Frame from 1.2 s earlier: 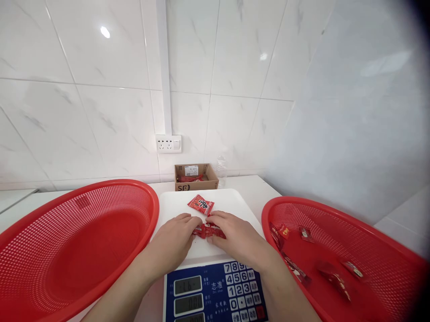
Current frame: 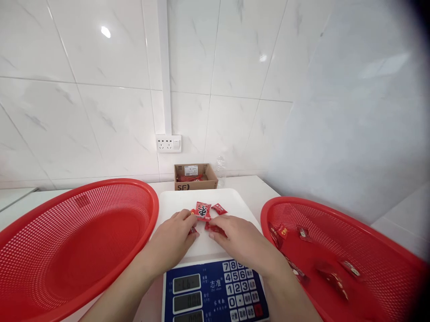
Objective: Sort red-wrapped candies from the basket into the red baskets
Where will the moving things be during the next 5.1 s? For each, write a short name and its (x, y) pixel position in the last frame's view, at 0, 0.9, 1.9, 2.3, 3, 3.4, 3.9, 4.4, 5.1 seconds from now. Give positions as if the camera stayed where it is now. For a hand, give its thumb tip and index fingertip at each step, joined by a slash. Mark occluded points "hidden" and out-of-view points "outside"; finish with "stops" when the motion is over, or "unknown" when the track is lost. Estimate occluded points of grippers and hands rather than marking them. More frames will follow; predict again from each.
red candy packet with black character on white circle: (203, 211) (205, 215) (202, 247) (199, 243) (204, 237) (204, 227) (204, 210) (203, 206) (204, 206)
small bright red candy with yellow lettering: (193, 212) (192, 215) hidden hidden (197, 206) (196, 206) (196, 201) stops
long red and white patterned candy: (210, 226) (221, 211) (208, 218) (207, 218) (196, 236) (189, 249) (190, 239) (191, 226) (195, 230)
small dark red candy: (219, 208) (219, 208) (219, 208) (219, 203) (178, 210) (182, 211) (187, 213) (188, 211) (200, 220)
left hand: (195, 229)/(197, 232) (206, 241)/(211, 233) (206, 231)/(208, 212) (196, 240)/(212, 232) (208, 247)/(212, 235) (190, 227)/(200, 219) (188, 243)/(196, 219) (196, 229)/(196, 215) (194, 234)/(202, 214)
right hand: (212, 231)/(208, 232) (222, 212)/(218, 206) (219, 216)/(208, 209) (217, 211)/(215, 205) (214, 219)/(203, 211) (211, 221)/(198, 209) (220, 225)/(208, 213) (208, 228)/(202, 212) (210, 221)/(205, 207)

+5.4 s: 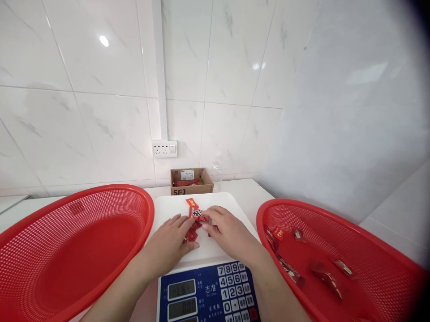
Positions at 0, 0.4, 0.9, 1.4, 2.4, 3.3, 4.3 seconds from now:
red candy packet with black character on white circle: (198, 215) (209, 212) (207, 219) (196, 227) (210, 219) (200, 221) (208, 207)
small bright red candy with yellow lettering: (192, 204) (192, 204) (192, 204) (192, 204) (192, 204) (178, 207) (182, 215)
long red and white patterned candy: (191, 234) (193, 236) (187, 242) (190, 239) (190, 221) hidden hidden
small dark red candy: (196, 225) (199, 227) (201, 229) (184, 227) hidden (72, 258) (72, 258)
left hand: (198, 240)/(198, 222) (197, 233)/(195, 215) (210, 219)/(208, 213) (189, 237)/(182, 232) (193, 226)/(192, 216) (190, 219)/(190, 210) (208, 208)/(208, 204)
right hand: (205, 224)/(199, 217) (217, 220)/(207, 211) (214, 226)/(202, 212) (200, 240)/(192, 224) (223, 228)/(208, 219) (218, 226)/(198, 221) (208, 212)/(206, 202)

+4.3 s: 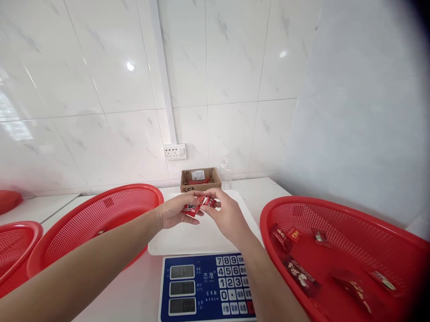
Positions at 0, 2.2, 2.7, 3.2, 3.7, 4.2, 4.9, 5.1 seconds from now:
red candy packet with black character on white circle: (208, 202) hidden (127, 221) stops
small bright red candy with yellow lettering: (191, 212) hidden hidden hidden hidden (85, 239) stops
maroon candy packet with white figure and characters: (301, 276) (301, 276) (300, 270) (299, 265) (252, 204) (179, 218) (177, 223) (178, 231)
red candy packet with gold print: (353, 292) (353, 292) (326, 268) (300, 246) (275, 226) (205, 226) (203, 216) (200, 223)
right hand: (204, 205)/(201, 196) outside/(336, 304) (284, 275)/(279, 255) (292, 254)/(290, 249) (251, 209)/(250, 205) (190, 236)/(179, 217) (190, 227)/(187, 198) (189, 228)/(180, 202)

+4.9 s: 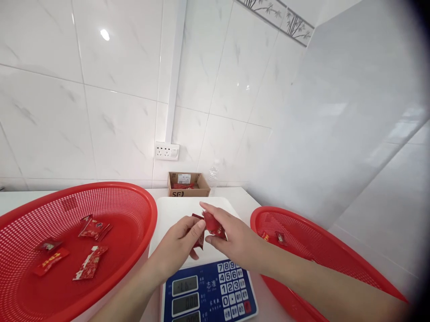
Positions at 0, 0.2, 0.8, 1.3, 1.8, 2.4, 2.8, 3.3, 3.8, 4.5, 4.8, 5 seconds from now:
maroon candy packet with white figure and characters: (198, 233) (199, 242) (198, 246) (194, 246) (190, 238) (192, 247) (194, 241) (194, 228) (185, 215) (186, 217) (190, 219) (193, 222)
red candy packet with gold print: (213, 224) (212, 232) (209, 237) (208, 234) (203, 221) (209, 228) (213, 228) (211, 233) (218, 211) (210, 219) (211, 217) (213, 221)
left hand: (205, 218)/(205, 232) (209, 222)/(205, 243) (215, 232)/(202, 249) (214, 233)/(200, 247) (203, 219)/(200, 232) (212, 231)/(208, 246) (211, 227)/(208, 236) (211, 227)/(209, 235) (194, 211)/(192, 203) (193, 215)/(190, 197) (197, 220)/(192, 199) (200, 220)/(194, 209)
right hand: (208, 237)/(199, 205) (206, 238)/(193, 209) (207, 246)/(191, 213) (209, 241)/(192, 209) (210, 217)/(207, 209) (218, 217)/(217, 239) (213, 216)/(224, 235) (209, 219)/(218, 230) (220, 202)/(220, 211) (234, 238)/(207, 222) (237, 244)/(205, 227) (226, 227)/(206, 214)

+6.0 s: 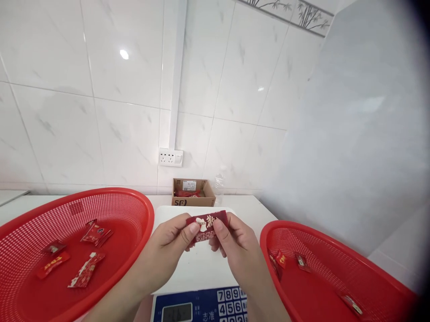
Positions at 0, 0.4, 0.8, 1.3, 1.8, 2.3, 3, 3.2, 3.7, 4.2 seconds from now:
maroon candy packet with white figure and characters: (207, 226) (205, 230) (207, 237) (208, 224) (208, 232) (202, 227) (208, 229) (208, 230) (207, 234) (206, 235)
left hand: (201, 221)/(204, 242) (201, 225)/(202, 245) (198, 228)/(194, 254) (202, 224)/(197, 231) (207, 238)/(203, 217) (198, 229)/(197, 212) (200, 235)/(202, 214) (198, 239)/(200, 216) (201, 240)/(207, 220) (202, 238)/(207, 232)
right hand: (215, 217)/(209, 233) (214, 217)/(209, 235) (215, 223)/(208, 246) (214, 215)/(211, 232) (215, 221)/(206, 229) (212, 235)/(205, 225) (218, 236)/(211, 222) (217, 234)/(210, 224) (212, 236)/(204, 233) (213, 228)/(209, 235)

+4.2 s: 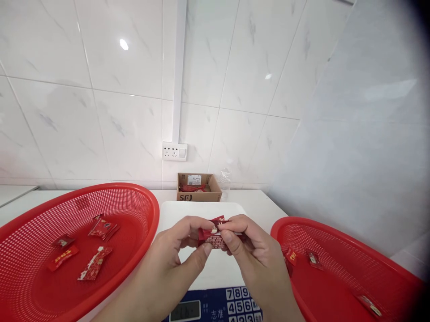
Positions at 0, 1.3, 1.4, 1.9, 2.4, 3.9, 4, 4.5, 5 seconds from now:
maroon candy packet with white figure and characters: (214, 235) (216, 226) (211, 229) (222, 223) (206, 228) (202, 223) (212, 234) (213, 245) (217, 246)
left hand: (210, 239)/(215, 232) (206, 224)/(206, 223) (207, 224)/(202, 218) (207, 227)/(206, 229) (203, 216)/(205, 231) (207, 227)/(210, 224) (212, 234)/(214, 237) (203, 228)/(202, 211) (206, 227)/(199, 257)
right hand: (222, 229)/(217, 235) (221, 219)/(224, 207) (219, 220)/(221, 208) (220, 217)/(221, 231) (229, 217)/(227, 226) (219, 222)/(212, 225) (218, 224)/(212, 227) (222, 226)/(221, 253) (225, 226)/(221, 257)

